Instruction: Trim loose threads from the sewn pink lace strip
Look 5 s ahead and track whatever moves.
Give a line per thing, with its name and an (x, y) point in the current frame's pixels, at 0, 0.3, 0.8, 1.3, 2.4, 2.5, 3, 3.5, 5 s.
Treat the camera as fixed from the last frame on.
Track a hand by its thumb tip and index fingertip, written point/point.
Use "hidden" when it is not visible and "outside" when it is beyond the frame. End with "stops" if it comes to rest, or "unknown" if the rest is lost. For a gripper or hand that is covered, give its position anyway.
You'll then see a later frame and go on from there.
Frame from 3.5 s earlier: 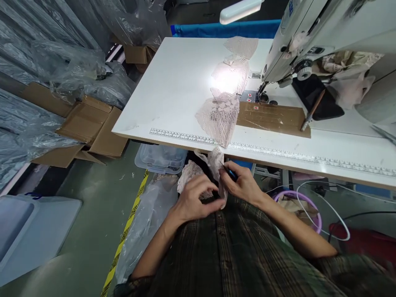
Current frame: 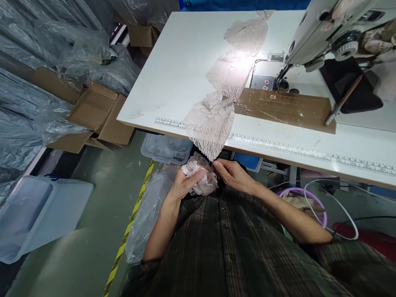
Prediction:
pink lace strip: (217, 120) (216, 118) (216, 118) (216, 117) (213, 113) (213, 112) (213, 113) (213, 112) (219, 117)
blue-handled thread snips: (213, 166) (214, 167) (212, 162) (234, 158) (213, 160) (211, 158) (211, 157) (211, 159) (224, 180)
left hand: (205, 172)/(204, 175) (203, 167)/(203, 172) (204, 169)/(203, 170) (194, 157)/(189, 151) (208, 163)/(210, 163) (208, 162)/(209, 163) (208, 160)/(208, 164) (206, 161)/(206, 165) (197, 171)/(192, 151)
right hand: (212, 164)/(212, 175) (214, 166)/(211, 176) (209, 168)/(211, 175) (217, 159)/(218, 155) (213, 157)/(212, 167) (212, 155)/(212, 167) (211, 155)/(212, 166) (209, 156)/(213, 168) (215, 182)/(218, 187)

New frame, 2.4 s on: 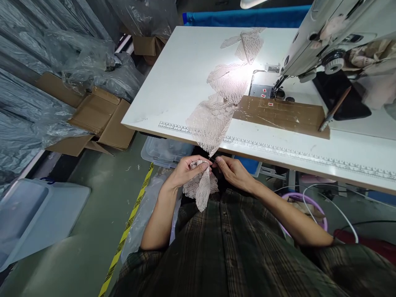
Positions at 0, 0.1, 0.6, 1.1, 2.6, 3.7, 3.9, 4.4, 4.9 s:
pink lace strip: (215, 118) (215, 117) (216, 118) (216, 117) (221, 121) (216, 128) (216, 128) (215, 127) (214, 132)
blue-handled thread snips: (215, 163) (213, 161) (213, 160) (213, 162) (226, 182) (216, 174) (213, 174) (225, 174) (230, 165)
left hand: (210, 166)/(212, 166) (210, 165)/(211, 165) (210, 163)/(210, 167) (208, 163)/(208, 168) (200, 173)/(194, 154) (212, 176)/(210, 176) (213, 176)/(210, 180) (200, 166)/(199, 156) (207, 179)/(205, 168)
right hand: (215, 160)/(214, 170) (214, 158)/(214, 170) (213, 157)/(214, 169) (211, 159)/(214, 171) (217, 185)/(220, 190) (215, 172)/(221, 183) (212, 173)/(218, 181) (215, 177)/(220, 175) (215, 165)/(221, 174)

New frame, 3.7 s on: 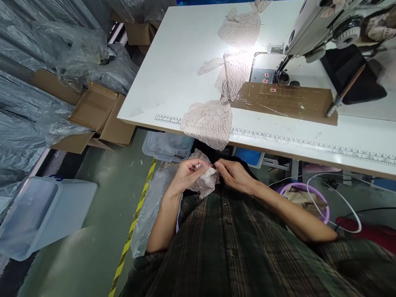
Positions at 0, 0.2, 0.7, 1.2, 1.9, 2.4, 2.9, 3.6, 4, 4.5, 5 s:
pink lace strip: (214, 119) (214, 119) (214, 118) (213, 123) (220, 113) (222, 111) (222, 111) (222, 110) (212, 122) (218, 108) (212, 123)
blue-handled thread snips: (215, 167) (213, 166) (225, 167) (229, 157) (218, 166) (216, 153) (212, 158) (233, 161) (240, 158) (226, 165) (226, 177)
left hand: (212, 168)/(210, 169) (213, 169)/(209, 172) (200, 159)/(198, 149) (207, 172)/(205, 161) (209, 161)/(209, 156) (211, 157)/(210, 157) (209, 157)/(205, 161) (211, 155)/(209, 154) (209, 156)/(209, 168) (204, 172)/(204, 175) (214, 173)/(211, 172)
right hand: (214, 165)/(221, 175) (212, 166)/(218, 174) (215, 169)/(220, 167) (214, 157)/(221, 166) (217, 170)/(214, 175) (215, 148)/(216, 162) (210, 154)/(215, 167) (222, 161)/(226, 166) (229, 155)/(222, 155) (215, 166)/(219, 173) (217, 181)/(215, 182)

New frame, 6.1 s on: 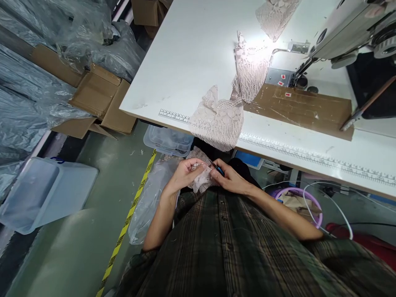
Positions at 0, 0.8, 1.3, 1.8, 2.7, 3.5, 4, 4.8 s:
pink lace strip: (222, 117) (221, 124) (227, 109) (220, 116) (219, 113) (222, 113) (215, 131) (220, 113)
blue-handled thread snips: (218, 168) (236, 160) (219, 201) (215, 162) (213, 162) (236, 161) (224, 181) (214, 162)
left hand: (208, 167)/(207, 169) (201, 163)/(211, 154) (218, 163)/(218, 158) (210, 169)/(211, 169) (207, 164)/(207, 168) (203, 165)/(201, 153) (172, 150)/(213, 153) (204, 175)/(205, 175)
right hand: (208, 173)/(212, 174) (220, 161)/(221, 167) (214, 209)/(214, 211) (216, 163)/(214, 172) (211, 161)/(211, 171) (222, 161)/(224, 156) (207, 183)/(211, 186) (213, 160)/(213, 171)

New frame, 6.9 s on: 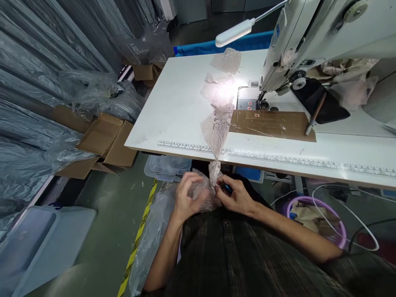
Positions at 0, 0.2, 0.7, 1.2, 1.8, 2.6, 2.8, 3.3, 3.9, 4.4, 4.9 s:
pink lace strip: (218, 128) (214, 138) (214, 141) (215, 138) (216, 137) (210, 127) (212, 132) (207, 144) (209, 141) stops
blue-handled thread snips: (225, 187) (220, 204) (216, 183) (215, 184) (216, 192) (231, 176) (226, 180) (223, 196) (214, 183) (217, 196) (232, 181)
left hand: (210, 191)/(207, 183) (202, 174)/(217, 174) (213, 188)/(211, 188) (212, 186)/(209, 190) (204, 184)/(204, 186) (216, 190)/(212, 203) (213, 195)/(210, 204) (212, 191)/(210, 191) (210, 187)/(209, 187) (203, 182)/(204, 184) (217, 176)/(214, 182)
right hand: (217, 191)/(218, 192) (214, 211)/(214, 213) (218, 180)/(219, 193) (215, 181)/(220, 193) (206, 203)/(212, 198) (220, 176)/(216, 179) (215, 182)/(221, 188) (214, 202)/(217, 207) (213, 180)/(215, 192) (206, 206)/(214, 203) (221, 183)/(223, 185)

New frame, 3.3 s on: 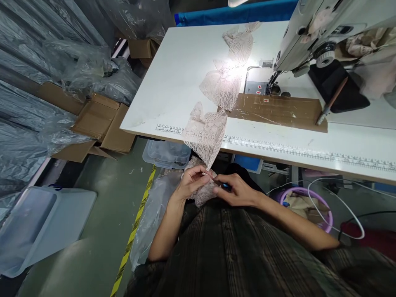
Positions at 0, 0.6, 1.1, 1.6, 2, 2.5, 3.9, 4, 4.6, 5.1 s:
pink lace strip: (209, 130) (212, 127) (211, 126) (210, 127) (222, 112) (212, 127) (213, 124) (213, 124) (213, 126) (216, 119)
blue-handled thread snips: (223, 185) (214, 171) (216, 184) (233, 170) (234, 172) (226, 190) (218, 182) (218, 182) (231, 159) (216, 215)
left hand: (212, 179)/(210, 179) (209, 175)/(209, 176) (203, 170)/(203, 172) (217, 164)/(214, 170) (219, 186)/(216, 180) (213, 176)/(212, 176) (205, 169)/(207, 168) (203, 168)/(200, 160) (208, 186)/(205, 171) (207, 172)/(213, 156)
right hand: (214, 190)/(215, 195) (213, 168)/(214, 180) (205, 194)/(213, 191) (222, 172)/(224, 173) (225, 172)/(224, 169) (216, 197)/(214, 192) (207, 192)/(215, 188) (208, 189)/(215, 186) (215, 159)/(214, 163) (215, 223)/(210, 226)

